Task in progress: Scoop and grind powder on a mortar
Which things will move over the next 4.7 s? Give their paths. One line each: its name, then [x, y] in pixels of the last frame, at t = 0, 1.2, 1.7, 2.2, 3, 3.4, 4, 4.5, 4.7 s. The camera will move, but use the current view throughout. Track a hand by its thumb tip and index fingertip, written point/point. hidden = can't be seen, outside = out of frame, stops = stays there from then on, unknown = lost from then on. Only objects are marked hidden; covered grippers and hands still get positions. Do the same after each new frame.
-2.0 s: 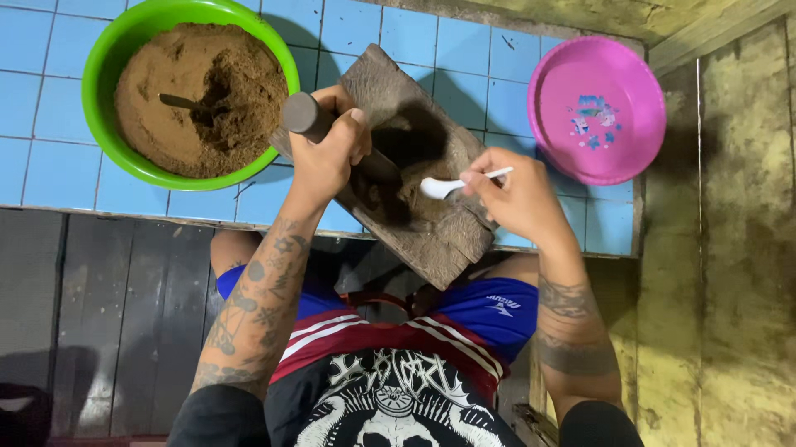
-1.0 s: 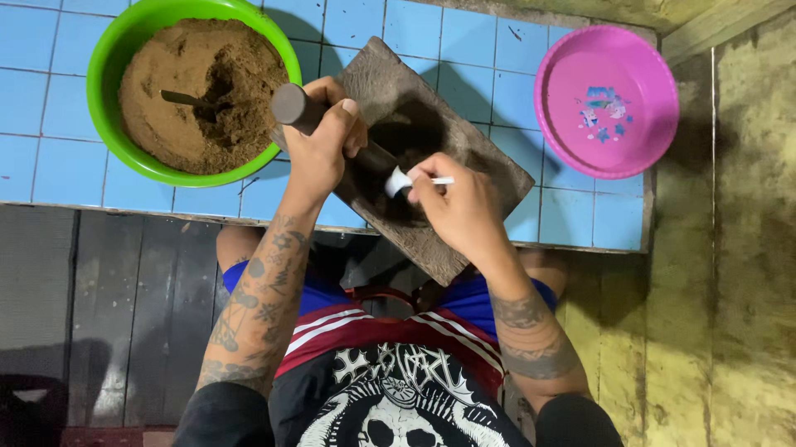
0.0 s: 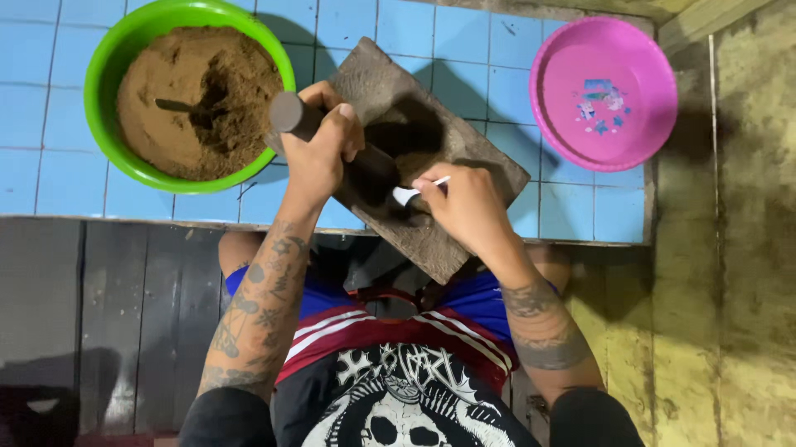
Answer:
dark wooden pestle: [338, 147] [352, 180] [329, 191] [331, 183] [375, 224] [381, 247] [389, 245] [372, 240] [359, 219]
white plastic spoon: [418, 190] [409, 187] [396, 192] [412, 176] [440, 147] [431, 162] [438, 151] [446, 146] [460, 159]
left hand: [352, 105]/[349, 130] [369, 160]/[366, 186] [301, 181]/[307, 213] [318, 157]/[327, 186] [385, 215]/[378, 241] [404, 243]/[386, 271] [416, 243]/[400, 271] [398, 230]/[384, 253] [383, 205]/[372, 230]
right hand: [417, 182]/[417, 184] [418, 180]/[411, 188] [404, 191]/[394, 188] [416, 163]/[405, 169] [445, 150]/[438, 146] [435, 160]/[422, 158] [439, 153]/[429, 153] [453, 145]/[445, 148] [463, 156]/[461, 163]

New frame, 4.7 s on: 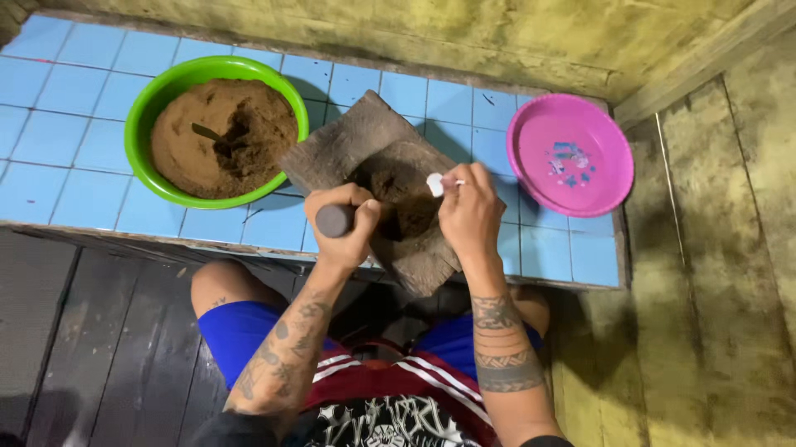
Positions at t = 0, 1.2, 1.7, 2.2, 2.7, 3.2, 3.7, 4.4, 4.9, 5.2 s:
dark wooden pestle: [356, 216] [360, 230] [344, 229] [358, 206] [373, 208] [370, 208] [373, 220] [358, 206] [376, 190] [350, 191]
white plastic spoon: [445, 184] [412, 192] [418, 176] [419, 187] [431, 172] [424, 175] [412, 185] [456, 202] [443, 189] [439, 188]
left hand: [377, 203]/[367, 228] [369, 237]/[346, 270] [363, 227]/[352, 271] [371, 190]/[367, 215] [388, 192]/[375, 213] [393, 206]/[375, 229] [389, 227]/[384, 254] [377, 187]/[368, 211] [397, 170]/[385, 190] [371, 164]/[364, 185]
right hand: [448, 180]/[446, 188] [424, 189]/[411, 197] [424, 180]/[414, 183] [426, 197]/[417, 195] [435, 174]/[426, 173] [428, 172]/[419, 176] [420, 188]/[404, 187] [458, 195]/[457, 206] [436, 184]/[442, 187] [435, 182]/[440, 186]

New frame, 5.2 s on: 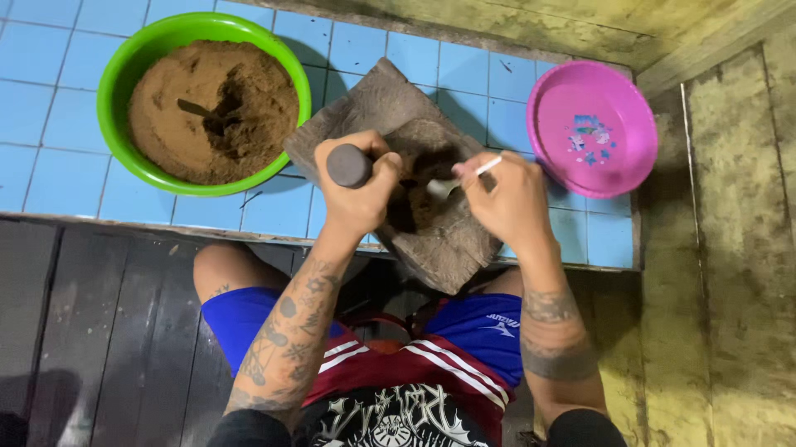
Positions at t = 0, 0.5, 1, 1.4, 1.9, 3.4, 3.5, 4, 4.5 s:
dark wooden pestle: [369, 186] [355, 191] [361, 185] [365, 198] [355, 182] [399, 228] [402, 223] [411, 217] [398, 224]
white plastic spoon: [463, 178] [456, 183] [466, 186] [451, 202] [431, 208] [455, 175] [454, 168] [443, 171] [442, 169]
left hand: [392, 155]/[385, 178] [378, 160]/[370, 184] [383, 155]/[376, 178] [384, 164]/[374, 191] [366, 150]/[359, 178] [422, 221]/[405, 257] [423, 212]/[405, 241] [433, 218]/[418, 247] [414, 220]/[404, 244]
right hand: [459, 171]/[464, 175] [457, 179]/[460, 182] [466, 175]/[468, 183] [449, 189]/[449, 195] [429, 200]/[431, 211] [460, 164]/[459, 170] [460, 164]/[455, 167] [446, 171]/[440, 171] [447, 174]/[435, 175]

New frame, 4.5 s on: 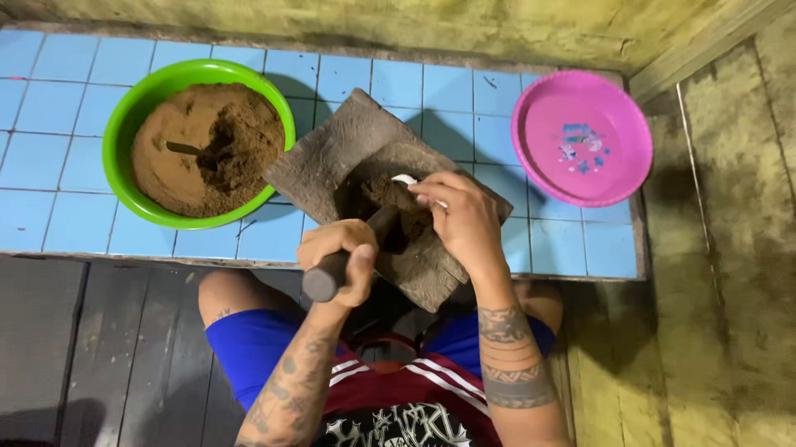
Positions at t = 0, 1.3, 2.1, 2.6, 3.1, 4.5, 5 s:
dark wooden pestle: [358, 246] [348, 258] [347, 230] [369, 240] [355, 230] [349, 243] [358, 249]
white plastic spoon: [417, 187] [422, 194] [395, 189] [416, 182] [412, 187] [419, 187] [421, 186]
left hand: [372, 241]/[367, 265] [379, 247]/[361, 282] [350, 213]/[346, 243] [384, 219]/[378, 248] [375, 205]/[367, 233] [373, 215]/[362, 241] [380, 228]/[369, 251]
right hand: [421, 192]/[410, 194] [415, 189]/[421, 196] [430, 214]/[391, 198] [422, 188]/[413, 177] [417, 190]/[407, 187] [424, 186]/[415, 185] [431, 182]/[418, 181]

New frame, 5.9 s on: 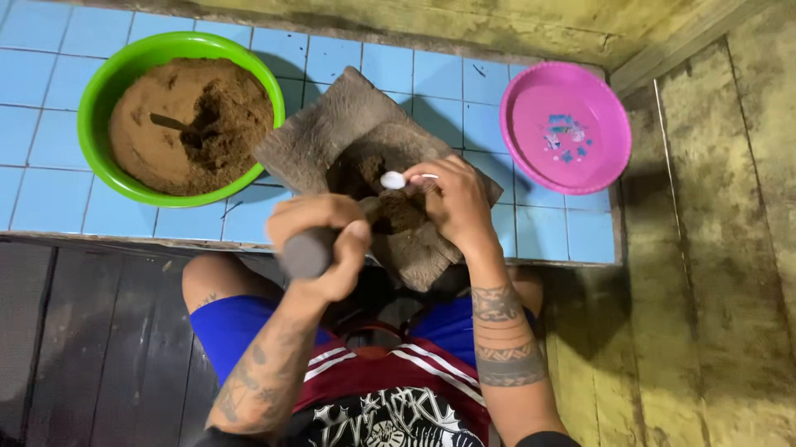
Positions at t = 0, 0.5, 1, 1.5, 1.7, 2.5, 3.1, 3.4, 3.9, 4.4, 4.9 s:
dark wooden pestle: [342, 231] [351, 224] [372, 240] [357, 240] [354, 223] [326, 187] [336, 192] [331, 173] [346, 146] [331, 145] [364, 128]
white plastic spoon: [405, 179] [410, 178] [406, 186] [415, 184] [416, 170] [420, 188] [429, 184] [417, 185] [435, 172] [437, 164] [441, 162]
left hand: [365, 216]/[353, 246] [380, 222]/[359, 252] [400, 222]/[377, 246] [374, 220]/[357, 251] [380, 199]/[363, 222] [337, 145]/[332, 179] [349, 153]/[340, 181] [341, 135]/[338, 166] [362, 106]/[355, 130] [356, 114]/[355, 132] [397, 104]/[379, 118]
right hand: [414, 176]/[403, 180] [423, 175]/[406, 178] [411, 181]/[407, 191] [414, 172]/[413, 179] [420, 174]/[410, 173] [421, 182]/[423, 192] [434, 172]/[425, 175] [420, 172]/[423, 178] [435, 157]/[439, 165] [440, 152]/[439, 157] [449, 146]/[444, 152]

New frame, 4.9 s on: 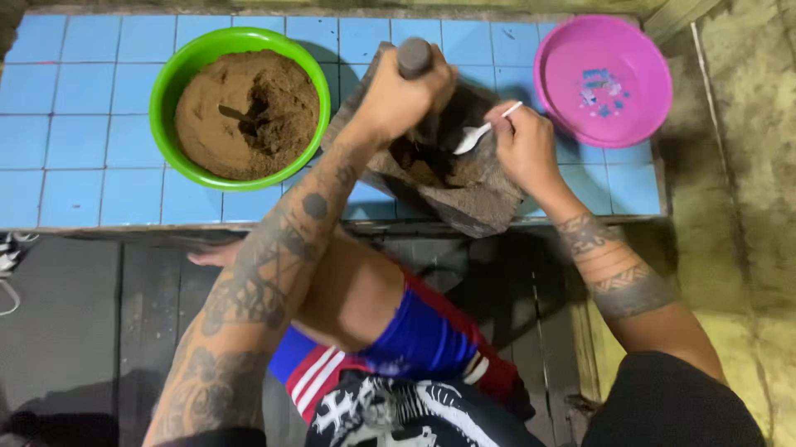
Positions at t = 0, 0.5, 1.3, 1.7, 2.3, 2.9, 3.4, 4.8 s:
dark wooden pestle: [420, 99] [388, 109] [403, 140] [422, 132] [416, 132] [434, 131] [437, 162] [426, 136]
white plastic spoon: [486, 128] [476, 139] [475, 123] [474, 104] [466, 112] [466, 134] [466, 135] [467, 125]
left hand: [450, 73]/[435, 88] [386, 68]/[379, 78] [400, 115]/[399, 141] [442, 119]/[434, 153] [432, 115]/[424, 152] [471, 126]/[452, 178] [475, 154]/[459, 189] [456, 129]/[435, 163]
right hand: [494, 111]/[488, 118] [477, 128]/[480, 130] [478, 115]/[475, 115] [483, 99]/[474, 101] [472, 111]/[460, 112] [471, 134]/[463, 141] [465, 130]/[466, 140] [480, 136]/[467, 133]

